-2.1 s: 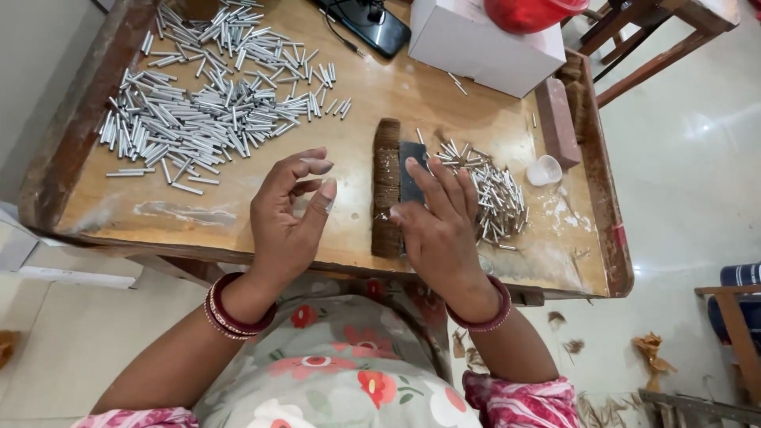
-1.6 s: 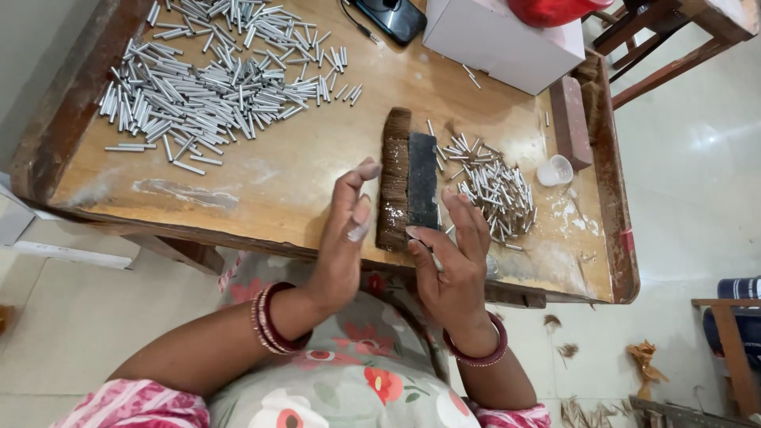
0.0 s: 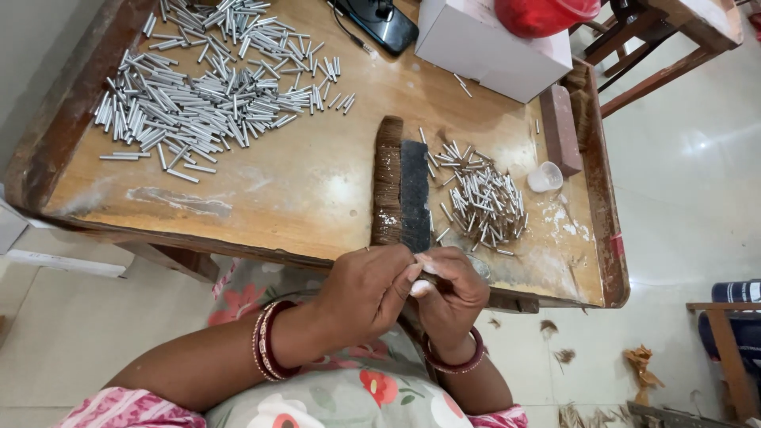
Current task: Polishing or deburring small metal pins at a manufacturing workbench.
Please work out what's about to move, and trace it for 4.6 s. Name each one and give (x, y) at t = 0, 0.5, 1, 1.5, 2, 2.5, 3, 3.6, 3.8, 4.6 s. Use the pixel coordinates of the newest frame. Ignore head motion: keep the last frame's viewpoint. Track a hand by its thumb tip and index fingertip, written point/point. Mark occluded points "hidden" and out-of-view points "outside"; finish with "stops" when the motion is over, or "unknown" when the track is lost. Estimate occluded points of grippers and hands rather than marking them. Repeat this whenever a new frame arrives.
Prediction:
small silver metal tube: hidden hidden hidden (446, 250) (439, 266) (440, 275) (440, 285) (436, 285) (434, 287) hidden
small tuft of brown bristles: (426, 276) (461, 277) (460, 273) (460, 272) (455, 275) (452, 288) (447, 291) hidden hidden hidden
left hand: (418, 269)/(406, 274) (292, 133)/(296, 125) (290, 112)/(290, 112) (432, 246)/(435, 245) (423, 254)/(424, 257) (425, 270)/(429, 268) (428, 278)/(429, 282) (421, 282)/(420, 284) (419, 280)/(424, 282) (405, 257)/(401, 178)
right hand: (414, 280)/(425, 263) (453, 271)/(453, 267) (450, 265)/(453, 263) (458, 278)/(455, 270) (455, 281)/(458, 272) (442, 289)/(463, 278) (449, 280)/(454, 279) (438, 283)/(446, 286) (432, 278)/(442, 286) (421, 254)/(428, 240)

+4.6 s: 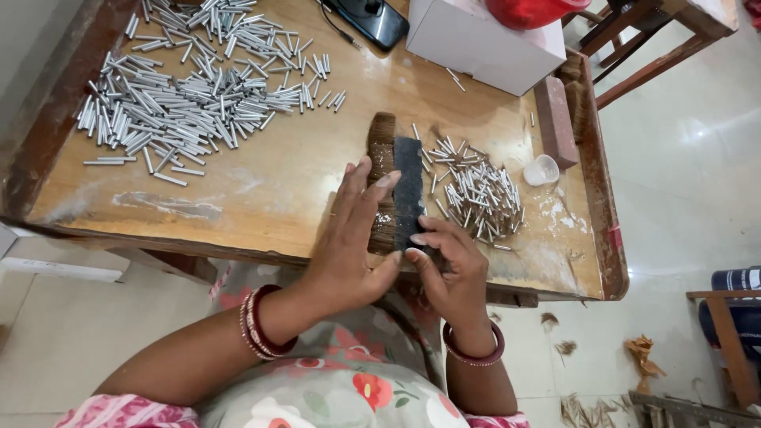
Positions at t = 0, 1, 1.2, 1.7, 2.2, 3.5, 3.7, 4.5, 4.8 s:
small silver metal tube: hidden hidden hidden hidden hidden (435, 241) (439, 258) (437, 273) (439, 280)
small tuft of brown bristles: hidden hidden (390, 243) (418, 267) (411, 266) (454, 265) (457, 268) (453, 284) (450, 288)
left hand: (395, 254)/(389, 174) (372, 244)/(364, 239) (366, 247)/(363, 243) (410, 267)/(399, 268) (399, 266)/(390, 273) (423, 247)/(423, 239) (424, 247)/(428, 250) (420, 267)/(423, 263) (420, 273)/(425, 273)
right hand: (412, 250)/(419, 236) (385, 238)/(391, 231) (403, 239)/(408, 233) (422, 269)/(425, 259) (412, 284)/(417, 259) (450, 272)/(449, 263) (462, 276)/(458, 268) (434, 285)/(461, 274) (443, 284)/(463, 280)

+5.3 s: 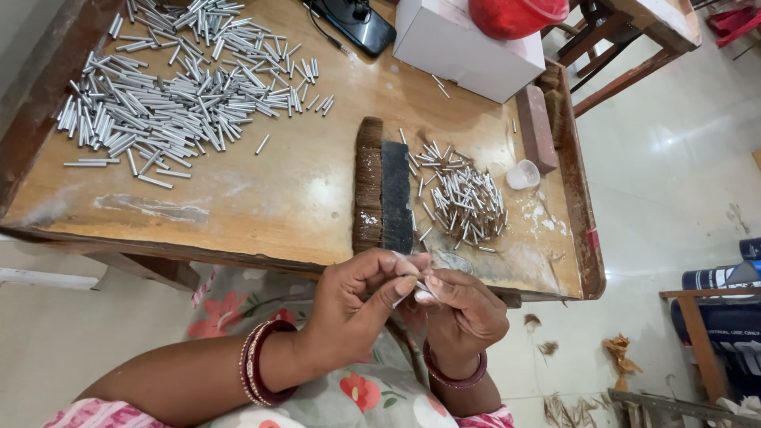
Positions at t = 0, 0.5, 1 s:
left hand: (405, 282)/(412, 279) (364, 262)/(374, 187) (331, 216)/(303, 161)
right hand: (426, 282)/(433, 283) (409, 245)/(421, 226) (372, 260)/(379, 251)

